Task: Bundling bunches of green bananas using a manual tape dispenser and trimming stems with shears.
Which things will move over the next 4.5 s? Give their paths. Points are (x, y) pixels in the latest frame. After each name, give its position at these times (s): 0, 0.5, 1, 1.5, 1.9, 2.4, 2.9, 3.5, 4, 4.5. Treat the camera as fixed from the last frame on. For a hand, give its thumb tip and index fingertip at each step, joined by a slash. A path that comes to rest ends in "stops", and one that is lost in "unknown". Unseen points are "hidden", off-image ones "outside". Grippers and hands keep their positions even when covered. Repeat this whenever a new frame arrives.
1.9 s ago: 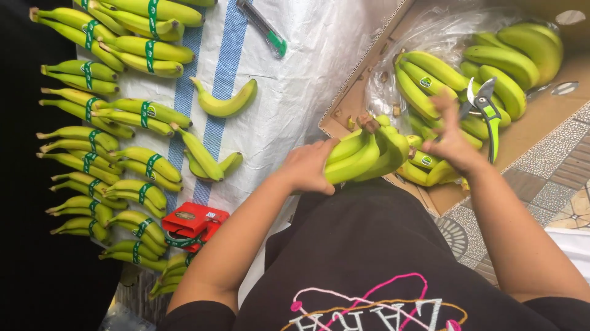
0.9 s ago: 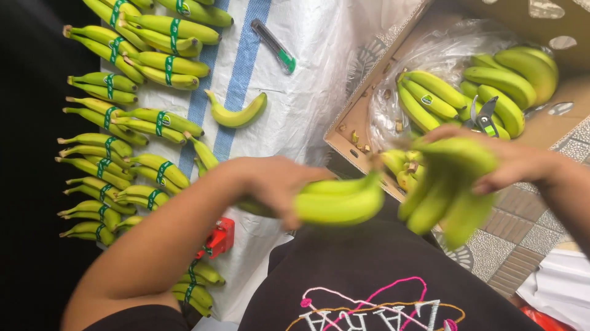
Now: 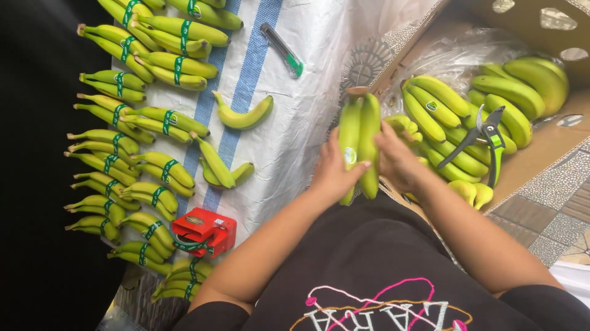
black and green pruning shears: (486, 134) (486, 134) (486, 134) (486, 134) (486, 134) (483, 124) (421, 150) (409, 145) (441, 150) (424, 156)
green banana with sticker: (349, 147) (316, 176) (332, 163) (329, 162) (330, 162) (336, 162) (350, 152) (357, 152) (366, 162) (370, 160)
single green banana: (370, 143) (412, 171) (393, 175) (350, 159) (352, 162) (356, 162) (358, 157) (371, 159) (381, 159) (395, 147)
left hand: (370, 164)/(335, 129) (325, 191)/(322, 186) (341, 161)/(339, 156) (331, 136)/(362, 136) (319, 133)/(369, 137) (336, 136)/(371, 152) (361, 130)/(354, 118) (377, 139)/(348, 113) (373, 140)/(380, 143) (373, 147)/(377, 139)
right hand: (374, 132)/(374, 113) (394, 174)/(391, 154) (383, 163)/(379, 158) (425, 131)/(429, 123) (438, 152)/(511, 148) (476, 157)/(461, 139) (469, 179)/(390, 175) (455, 171)/(378, 170) (445, 199)/(410, 170) (400, 181)/(408, 169)

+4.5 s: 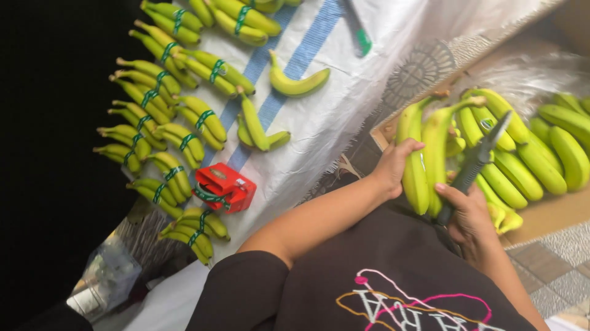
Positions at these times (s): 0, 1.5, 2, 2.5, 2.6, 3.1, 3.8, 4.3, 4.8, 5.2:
black and green pruning shears: (474, 165) (449, 162) (450, 160) (450, 165) (448, 167) (471, 170) (538, 183) (473, 150) (495, 162) (470, 172)
green banana with sticker: (412, 156) (423, 148) (422, 148) (416, 158) (413, 160) (384, 149) (263, 102) (275, 90) (280, 92) (280, 92)
single green banana: (437, 152) (470, 155) (470, 155) (470, 155) (470, 155) (470, 155) (470, 155) (466, 156) (462, 158) (428, 136)
left hand: (422, 143)/(426, 137) (441, 147)/(417, 137) (440, 148)/(416, 138) (431, 155)/(412, 142) (430, 157)/(411, 143) (391, 128)/(404, 143) (275, 105)/(242, 104) (312, 122)/(290, 96) (410, 148)/(390, 131) (439, 132)/(425, 125)
right hand: (437, 185)/(449, 176) (444, 199)/(421, 177) (454, 196)/(422, 171) (458, 189)/(423, 176) (452, 189)/(422, 180) (486, 195)/(443, 184) (507, 196)/(511, 187) (457, 171)/(489, 166) (464, 183)/(479, 171) (445, 200)/(451, 171)

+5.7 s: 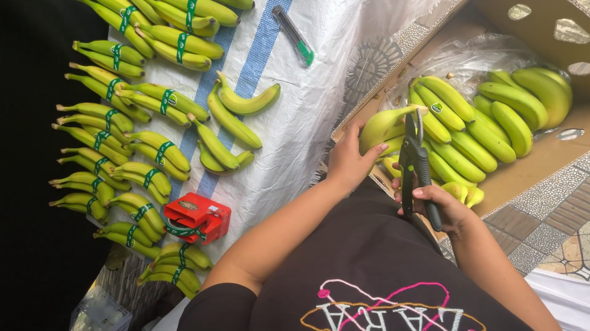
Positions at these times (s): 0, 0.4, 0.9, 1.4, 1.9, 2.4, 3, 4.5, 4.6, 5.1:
black and green pruning shears: (414, 161) (414, 160) (418, 167) (467, 166) (462, 143) (473, 97) (453, 91) (459, 159) (450, 170) (469, 161)
single green banana: (380, 127) (381, 130) (386, 137) (248, 104) (202, 111) (209, 121) stops
green banana bunch with sticker: (439, 107) (439, 107) (439, 107) (439, 107) (439, 107) (439, 107) (427, 103) (403, 158) (397, 155) (373, 159)
single green banana: hidden hidden hidden hidden hidden hidden hidden (422, 149) (416, 147) (394, 159)
left hand: (386, 145)/(366, 126) (387, 150)/(366, 129) (385, 155)/(372, 131) (250, 96)/(236, 96) (233, 131)/(207, 112) (254, 189)/(245, 171) (266, 213)/(258, 198) (378, 133)/(420, 120) (368, 130)/(410, 122) (359, 131)/(405, 125)
right hand: (415, 196)/(396, 174) (419, 197)/(393, 169) (417, 186)/(399, 180) (457, 183)/(443, 180) (446, 159)/(454, 158) (458, 117)/(485, 112) (437, 110)/(466, 107) (432, 188)/(429, 164) (429, 195)/(427, 166) (450, 205)/(440, 155)

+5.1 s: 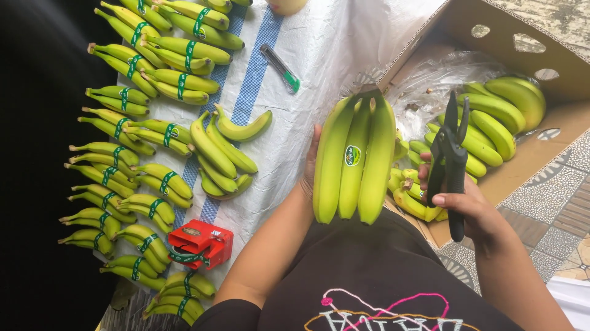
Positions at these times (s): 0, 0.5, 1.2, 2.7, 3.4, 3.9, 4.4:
black and green pruning shears: (450, 158) (475, 158) (428, 161) (433, 166) (445, 176) (440, 173) (434, 177)
green banana bunch with sticker: (353, 158) (362, 160) (370, 155) (374, 165) (375, 164) (372, 166) (373, 172)
single green banana: (378, 161) (384, 164) (382, 169) (397, 157) (420, 118) stops
left hand: (341, 137)/(384, 129) (338, 144)/(384, 139) (356, 137)/(379, 139) (374, 153)/(378, 171) (366, 135)/(396, 160) (365, 142)/(388, 167) (370, 152)/(382, 185)
right hand: (437, 201)/(424, 157) (482, 206)/(426, 174) (472, 190)/(402, 185) (470, 194)/(410, 187) (440, 213)/(442, 164) (437, 211)/(447, 161) (432, 207)/(446, 170)

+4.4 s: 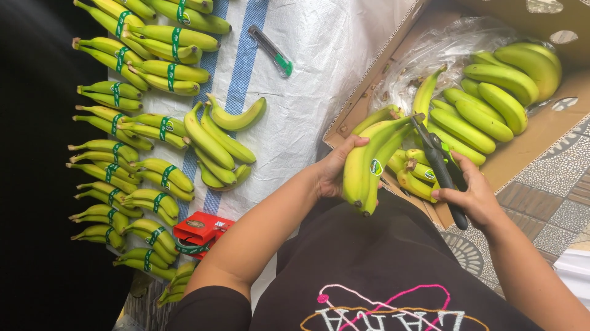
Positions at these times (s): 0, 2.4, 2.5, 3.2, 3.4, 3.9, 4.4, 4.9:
black and green pruning shears: (438, 161) hidden (429, 133) hidden hidden hidden hidden (358, 200)
green banana bunch with sticker: (370, 161) (185, 221) (187, 221) (241, 253) (229, 264) (237, 271) (226, 263) (217, 266)
strip of green printed tape: hidden hidden hidden hidden hidden (213, 237) (206, 253) (243, 255)
left hand: (367, 139)/(382, 172) (163, 232)/(185, 209) (164, 230)/(189, 208) (243, 291)/(214, 267) (238, 295)/(206, 279) (246, 286)/(233, 276) (235, 274)/(221, 264) (222, 283)/(216, 272)

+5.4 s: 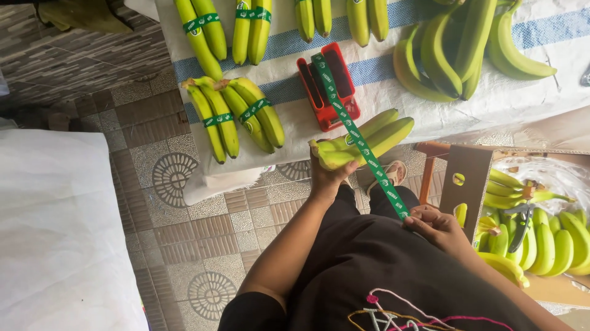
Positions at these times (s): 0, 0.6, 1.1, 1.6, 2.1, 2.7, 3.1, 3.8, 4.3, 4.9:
green banana bunch with sticker: (361, 143) (366, 152) (366, 149) (359, 156) (364, 171) (359, 170) (374, 170) (408, 190) (440, 125) outside
strip of green printed tape: (367, 154) (342, 132) (346, 132) (346, 143) (356, 156) (363, 162) (377, 160) (415, 182) (438, 121) outside
left hand: (359, 162)/(329, 139) (365, 162)/(337, 139) (361, 160)/(335, 145) (350, 166)/(331, 154) (361, 184)/(334, 161) (360, 187)/(338, 165) (373, 198)/(346, 158) (391, 224)/(430, 173) (435, 133)/(442, 44) (369, 106)/(352, 89)
right hand: (407, 219)/(407, 230) (348, 153)/(352, 156) (349, 169)/(351, 156) (387, 119)/(342, 138) (373, 110)/(366, 126) (344, 129)/(346, 127) (360, 125)/(365, 127) (387, 125)/(375, 134) (467, 135)/(435, 117) outside

